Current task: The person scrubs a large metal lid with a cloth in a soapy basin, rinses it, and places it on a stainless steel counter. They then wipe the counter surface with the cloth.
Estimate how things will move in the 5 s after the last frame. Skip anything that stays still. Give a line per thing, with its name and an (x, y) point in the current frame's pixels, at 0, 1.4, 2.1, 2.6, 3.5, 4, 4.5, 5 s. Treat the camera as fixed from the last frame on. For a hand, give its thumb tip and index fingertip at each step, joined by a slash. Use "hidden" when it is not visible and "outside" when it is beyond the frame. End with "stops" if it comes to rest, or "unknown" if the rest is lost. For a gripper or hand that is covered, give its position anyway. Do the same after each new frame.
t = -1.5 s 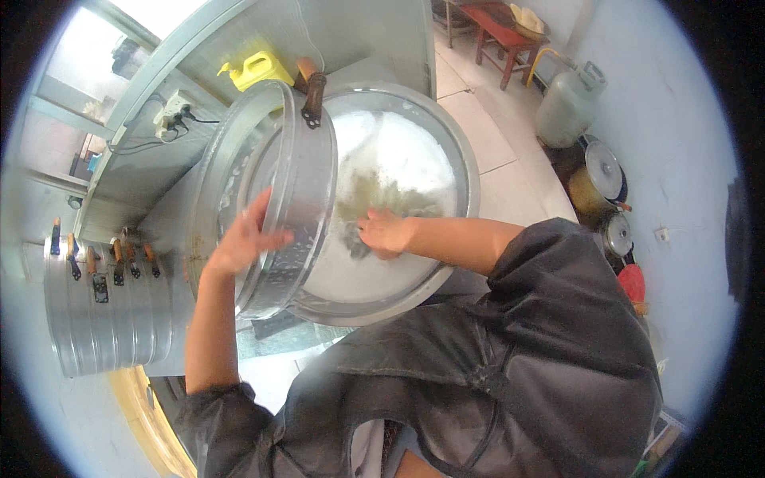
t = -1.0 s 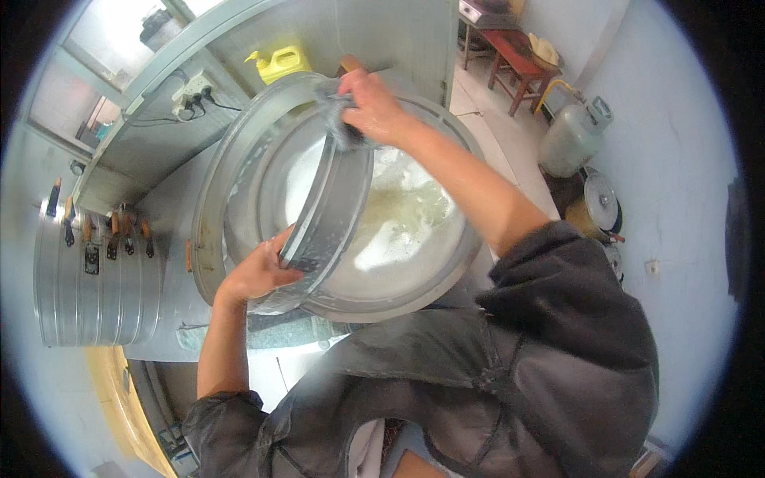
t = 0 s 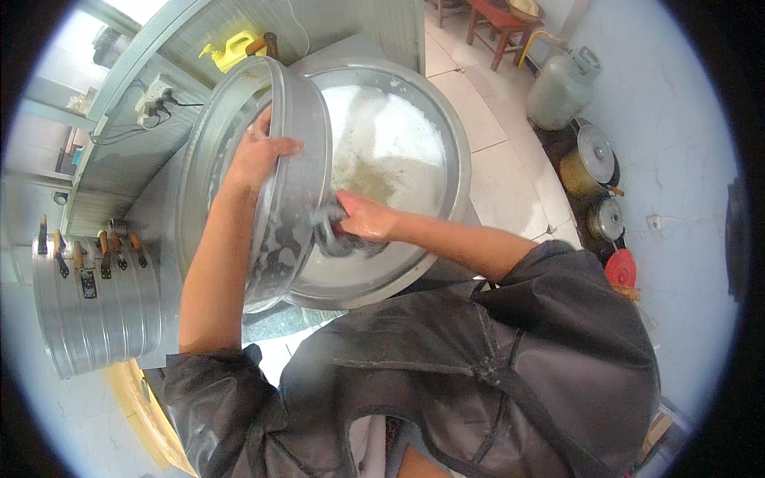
large metal steamer ring with wooden handles: (258, 182) (268, 187) (259, 190) (253, 200) (258, 201) (250, 201) (246, 200) (251, 204)
gray dishcloth: (335, 232) (310, 103) (365, 217) (303, 88) (335, 167) (363, 202) (261, 91) (286, 125)
left hand: (298, 153)/(293, 113) (300, 249)/(300, 187) (294, 226)/(285, 172) (284, 320)/(292, 269) (297, 226)/(290, 171) (289, 248)/(280, 194) (304, 262)/(297, 201) (291, 232)/(287, 175)
right hand: (336, 216)/(333, 201) (306, 98)/(318, 86) (362, 215)/(352, 206) (294, 100)/(296, 69) (322, 148)/(314, 160) (373, 209)/(360, 205) (260, 108)/(265, 81) (285, 139)/(296, 118)

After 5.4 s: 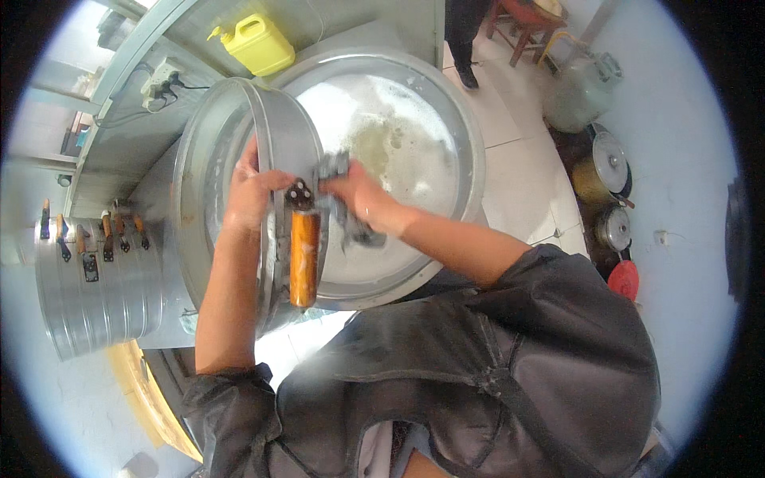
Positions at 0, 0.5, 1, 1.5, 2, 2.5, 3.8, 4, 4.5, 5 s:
large metal steamer ring with wooden handles: (251, 206) (243, 206) (243, 199) (246, 200) (225, 217) (218, 210) (222, 206) (213, 209) (215, 209) (220, 205)
gray dishcloth: (343, 197) (368, 173) (279, 108) (346, 185) (378, 185) (342, 109) (384, 193) (353, 141) (361, 168) (365, 184)
left hand: (285, 181)/(282, 134) (283, 264)/(277, 200) (294, 256)/(285, 184) (284, 189)/(276, 137) (289, 216)/(270, 155) (298, 196)/(290, 131) (273, 245)/(274, 179) (271, 252)/(275, 187) (278, 242)/(284, 177) (267, 233)/(273, 169)
right hand: (323, 182)/(325, 168) (370, 179)/(361, 168) (271, 108)/(272, 86) (323, 165)/(324, 168) (376, 188)/(376, 168) (303, 97)/(327, 81) (383, 190)/(383, 173) (348, 133)/(354, 101) (275, 89)/(273, 75) (378, 199)/(377, 185)

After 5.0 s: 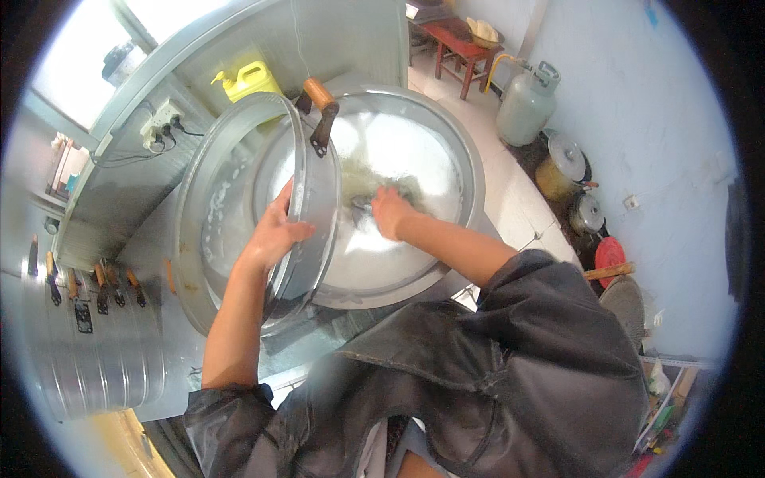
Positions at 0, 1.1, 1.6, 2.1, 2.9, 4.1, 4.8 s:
large metal steamer ring with wooden handles: (258, 213) (270, 207) (266, 206) (265, 209) (259, 201) (284, 194) (284, 195)
gray dishcloth: (373, 206) (343, 172) (370, 193) (333, 149) (408, 192) (347, 173) (379, 173)
left hand: (310, 234)/(308, 178) (319, 206)/(301, 158) (312, 226)/(302, 176) (313, 243)/(315, 189) (296, 277)/(293, 224) (323, 222)/(324, 173) (313, 278)/(314, 224)
right hand: (388, 216)/(383, 205) (324, 140)/(333, 141) (368, 185)/(366, 182) (345, 103)/(332, 112) (396, 195)/(393, 188) (348, 164)/(338, 167) (385, 168)/(377, 154)

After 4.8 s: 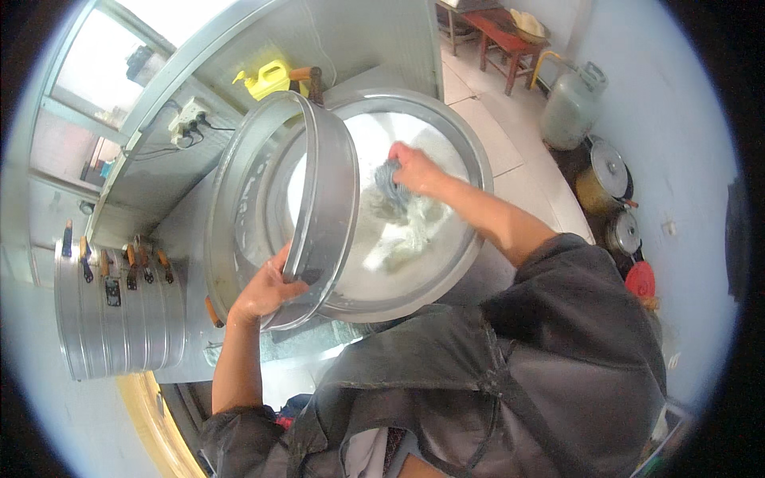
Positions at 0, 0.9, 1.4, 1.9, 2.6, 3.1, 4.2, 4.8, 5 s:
large metal steamer ring with wooden handles: (282, 210) (298, 217) (297, 224) (288, 223) (291, 211) (298, 212) (280, 217) (300, 209) (304, 213)
gray dishcloth: (391, 183) (318, 132) (396, 224) (402, 192) (311, 118) (333, 142) (345, 127) (313, 117) (340, 140)
left hand: (303, 290)/(310, 239) (333, 264)/(324, 208) (333, 190)/(317, 154) (329, 267)/(321, 211) (347, 252)/(335, 194) (339, 246)/(327, 189) (323, 281)/(318, 222) (337, 264)/(330, 207) (344, 283)/(336, 225)
right hand: (396, 179)/(391, 163) (325, 128)/(332, 117) (391, 207)/(391, 191) (391, 192)/(392, 176) (301, 124)/(311, 105) (324, 121)/(328, 127) (329, 125)/(337, 100) (309, 114)/(320, 109) (325, 119)/(330, 126)

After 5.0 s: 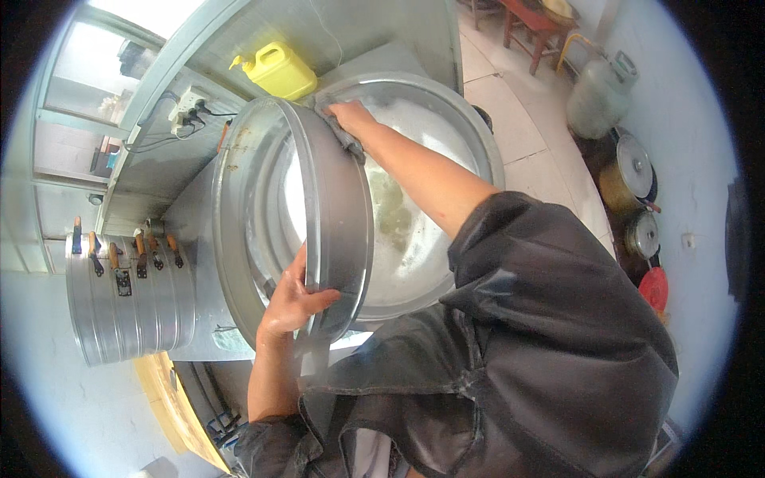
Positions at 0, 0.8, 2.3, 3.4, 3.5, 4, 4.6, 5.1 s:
large metal steamer ring with wooden handles: (294, 223) (281, 228) (279, 228) (270, 218) (269, 221) (270, 221) (280, 227) (270, 226)
gray dishcloth: (342, 130) (401, 193) (415, 241) (307, 120) (304, 135) (305, 168) (359, 150) (392, 239)
left hand: (334, 297)/(328, 235) (310, 300)/(308, 243) (318, 264)/(310, 210) (320, 265)/(318, 204) (321, 262)/(318, 203) (322, 259)/(318, 203) (329, 259)/(320, 201) (302, 239)/(300, 182)
right hand: (324, 109)/(331, 114) (408, 201)/(398, 190) (423, 239)/(414, 227) (305, 126)/(309, 98) (303, 153)/(306, 125) (306, 183)/(300, 157) (343, 137)/(338, 145) (398, 243)/(389, 235)

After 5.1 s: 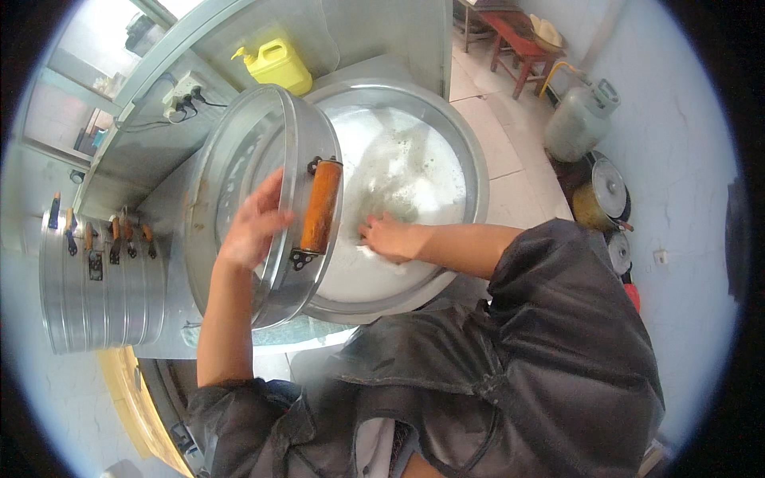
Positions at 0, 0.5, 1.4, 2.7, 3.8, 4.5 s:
large metal steamer ring with wooden handles: (263, 206) (253, 208) (237, 214) (248, 210) (235, 209) (232, 208)
gray dishcloth: (373, 239) (322, 133) (395, 164) (325, 152) (322, 146) (378, 227)
left hand: (295, 219)/(297, 166) (305, 261)/(308, 191) (313, 197)/(316, 137) (302, 198)/(307, 146) (291, 228)/(295, 167) (269, 244)/(277, 189)
right hand: (379, 243)/(370, 236) (324, 138)/(332, 111) (375, 158)/(392, 135) (323, 156)/(334, 133) (337, 140)/(337, 135) (381, 234)/(376, 215)

